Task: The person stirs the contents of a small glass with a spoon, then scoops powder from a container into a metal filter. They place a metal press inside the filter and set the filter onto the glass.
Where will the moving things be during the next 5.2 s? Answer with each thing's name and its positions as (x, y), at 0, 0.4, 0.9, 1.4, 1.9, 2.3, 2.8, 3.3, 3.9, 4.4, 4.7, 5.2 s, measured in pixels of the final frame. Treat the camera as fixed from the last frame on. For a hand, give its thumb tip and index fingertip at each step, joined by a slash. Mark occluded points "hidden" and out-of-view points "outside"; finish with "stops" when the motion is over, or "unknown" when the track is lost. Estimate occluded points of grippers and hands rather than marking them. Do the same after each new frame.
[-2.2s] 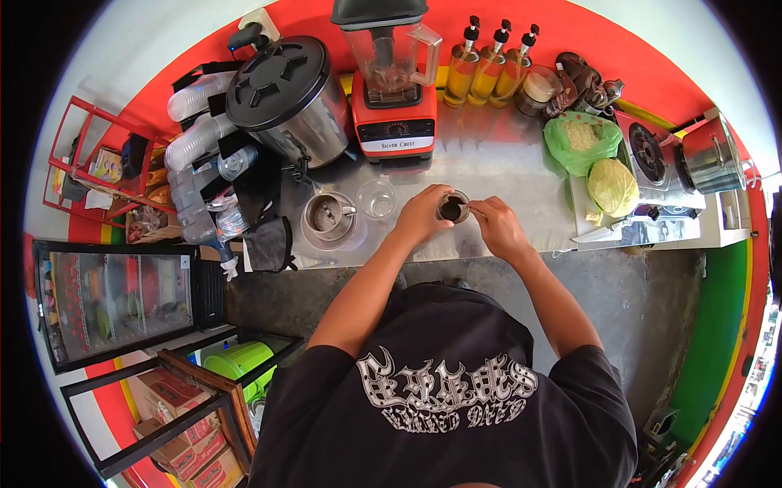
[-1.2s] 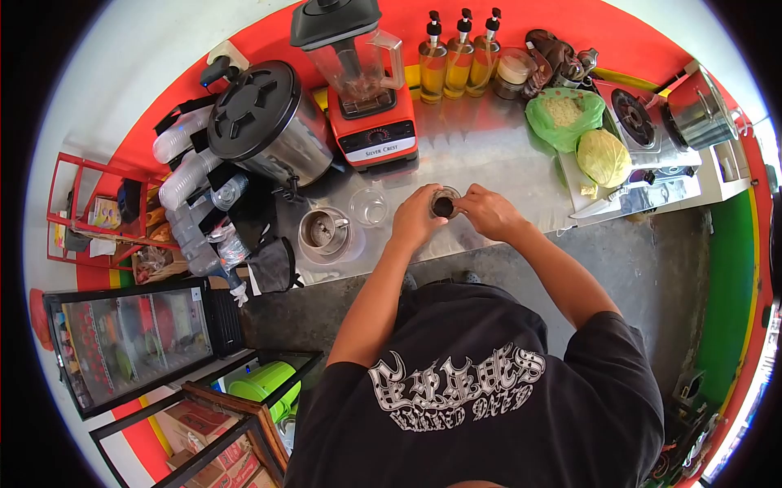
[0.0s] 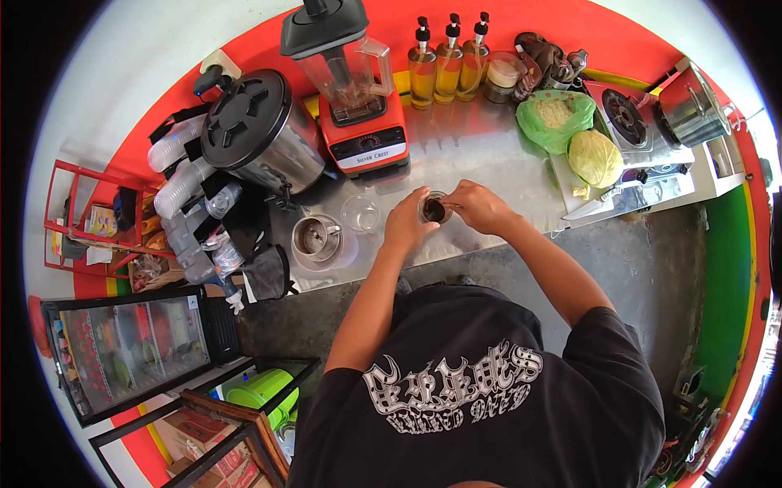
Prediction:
metal spoon: (445, 203) (447, 213) (445, 211) (443, 209) (454, 207) (446, 223) (448, 210) (457, 209) stops
right hand: (451, 207)/(447, 203) (454, 208)/(450, 210) (437, 210)/(437, 210) (449, 209)/(445, 204) (462, 190)/(459, 197) (458, 228)/(451, 225) (459, 218)/(454, 214) (467, 201)/(459, 206) (449, 216)/(443, 211) (455, 209)/(443, 206) (455, 209)/(450, 209) (465, 196)/(460, 197)

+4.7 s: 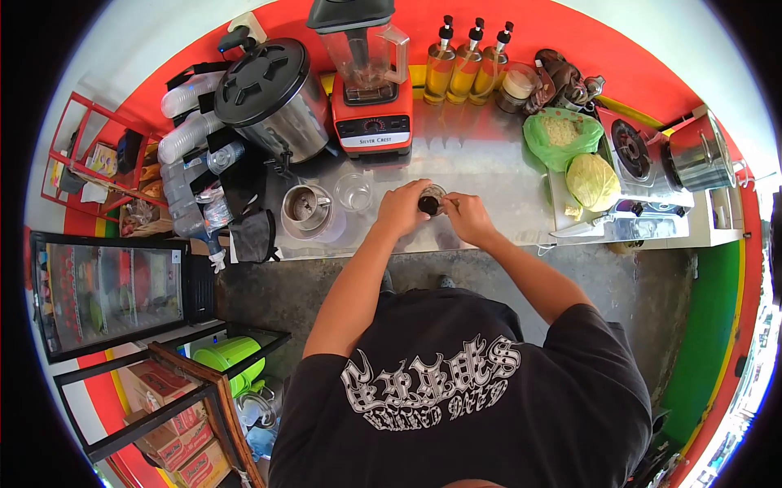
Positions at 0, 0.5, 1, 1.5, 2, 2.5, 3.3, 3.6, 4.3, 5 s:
right hand: (445, 203)/(440, 203) (457, 192)/(453, 193) (449, 216)/(440, 212) (447, 213)/(441, 210) (461, 194)/(456, 189) (448, 200)/(444, 201) (452, 206)/(445, 201) (455, 201)/(449, 200) (445, 206)/(441, 204) (445, 195)/(444, 197)

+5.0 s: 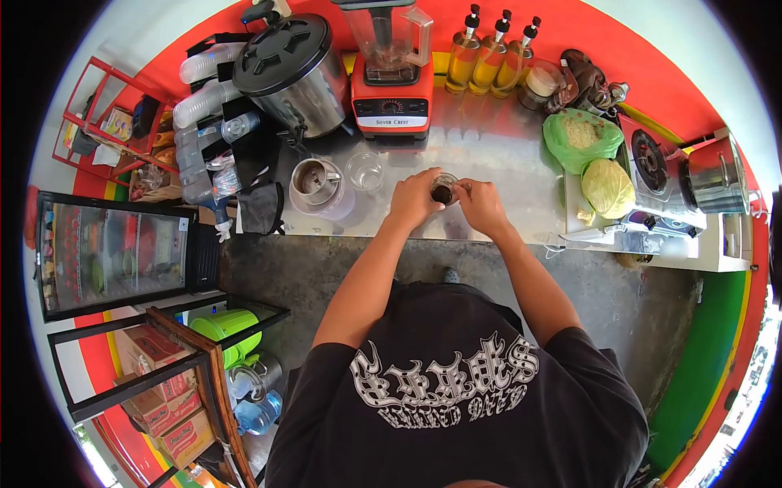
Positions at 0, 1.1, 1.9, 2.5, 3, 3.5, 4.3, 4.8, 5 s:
metal spoon: (452, 185) (457, 188) (453, 188) (461, 193) (456, 186) (460, 172) (467, 169) (461, 174) (461, 174)
left hand: (441, 207)/(439, 169) (441, 207)/(437, 169) (441, 207)/(438, 168) (440, 205)/(438, 168) (440, 206)/(437, 167) (437, 196)/(428, 168) (334, 200)/(323, 180) (323, 195)/(296, 158) (312, 196)/(288, 159)
right hand: (457, 182)/(456, 185) (455, 189)/(458, 185) (461, 194)/(453, 188) (465, 183)/(460, 188) (456, 184)/(456, 180) (468, 172)/(470, 154) (433, 189)/(432, 175) (348, 208)/(346, 177) (342, 209)/(340, 177)

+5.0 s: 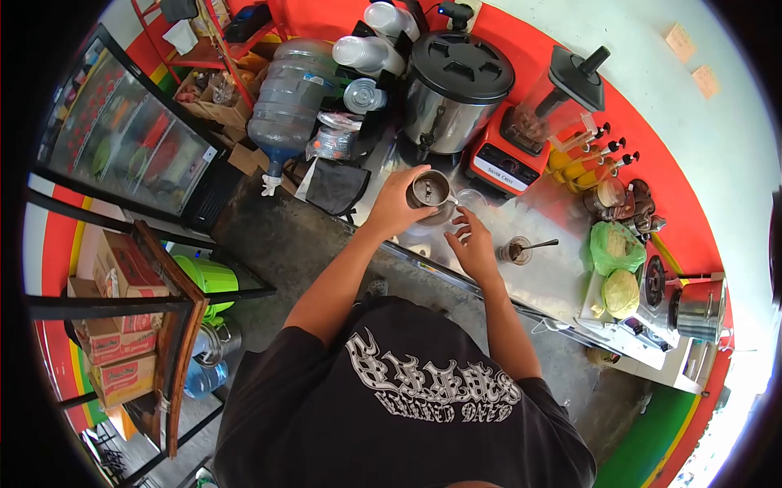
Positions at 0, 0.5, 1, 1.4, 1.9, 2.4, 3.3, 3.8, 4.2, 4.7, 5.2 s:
metal coffee filter cup: (429, 190) (369, 194) (375, 206) stops
plastic container of brown powder: (430, 217) (426, 206) (428, 207) (435, 212) (437, 241) (483, 265) (483, 264) (483, 266) (485, 259) stops
round translucent lid: (430, 211) (427, 199) (426, 200) (432, 203) (437, 235) (484, 260) (484, 260) (485, 262) (486, 255) stops
left hand: (433, 209)/(429, 164) (375, 206)/(363, 170) (380, 221)/(374, 179) (426, 229)/(450, 174) (438, 261)/(462, 213) (486, 284)/(510, 244) (489, 282)/(508, 247) (485, 285)/(515, 253) (494, 276)/(513, 242) (489, 284)/(514, 238) (491, 280)/(501, 234)
right hand: (447, 233)/(458, 204) (422, 227)/(444, 196) (416, 224)/(457, 194) (418, 245)/(453, 216) (422, 262)/(454, 224) (468, 281)/(496, 245) (468, 275)/(501, 242) (464, 281)/(491, 241) (467, 267)/(495, 242) (469, 281)/(490, 236) (462, 277)/(496, 242)

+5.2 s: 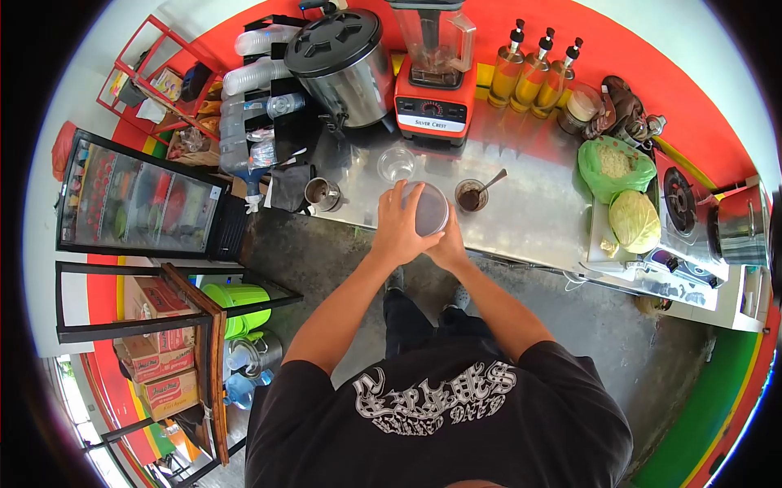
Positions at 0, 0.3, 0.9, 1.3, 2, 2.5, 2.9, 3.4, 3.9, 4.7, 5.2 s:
plastic container of brown powder: (428, 213) (430, 215) (430, 211) (432, 208) (428, 210) (417, 205) (414, 203) (406, 188) (413, 195) (421, 197) (423, 196)
round translucent lid: (422, 209) (423, 211) (423, 206) (425, 203) (423, 205) (419, 202) (423, 202) (416, 185) stops
clear plastic cup: (396, 166) (396, 166) (396, 166) (396, 166) (396, 166) (396, 166) (403, 167) (399, 152) (390, 149) stops
left hand: (435, 235)/(423, 182) (423, 242)/(445, 188) (427, 233)/(436, 178) (429, 236)/(442, 184) (423, 237)/(429, 176) (390, 183)/(375, 144) (391, 187)/(412, 142) (390, 171)/(404, 128) (386, 206)/(438, 161) (394, 213)/(437, 155) (401, 215)/(434, 157)
right hand: (410, 240)/(440, 193) (419, 242)/(435, 190) (411, 237)/(439, 186) (413, 239)/(435, 189) (411, 233)/(441, 190) (406, 227)/(438, 187) (407, 228)/(441, 191) (400, 212)/(438, 177) stops

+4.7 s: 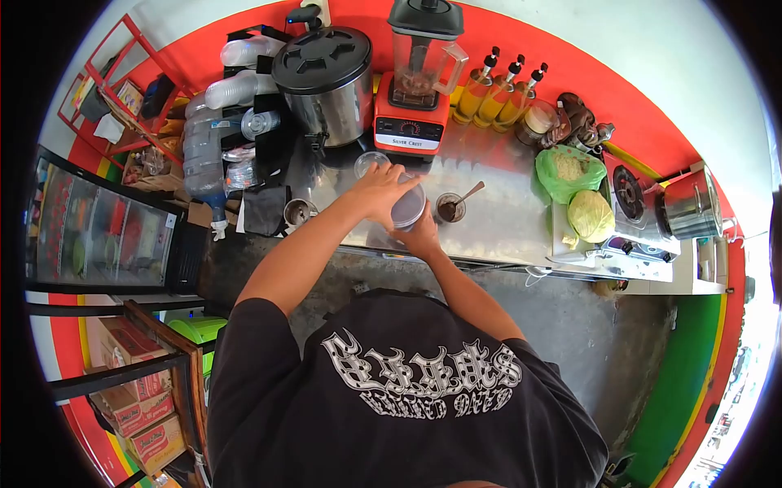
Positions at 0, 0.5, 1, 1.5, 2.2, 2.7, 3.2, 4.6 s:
round translucent lid: (401, 203) (403, 201) (404, 202) (403, 201) (353, 199) (343, 218) (351, 215) (342, 211)
left hand: (383, 229)/(421, 172) (391, 231)/(417, 174) (385, 230)/(424, 180) (386, 227)/(423, 177) (348, 230)/(358, 166) (342, 245)/(350, 190) (347, 244)/(365, 194) (386, 217)/(393, 189)
right hand: (388, 230)/(420, 193) (388, 230)/(421, 190) (390, 231)/(420, 192) (391, 231)/(420, 190) (392, 230)/(420, 202) (383, 250)/(392, 253) (379, 251)/(384, 253) (471, 202)/(472, 201)

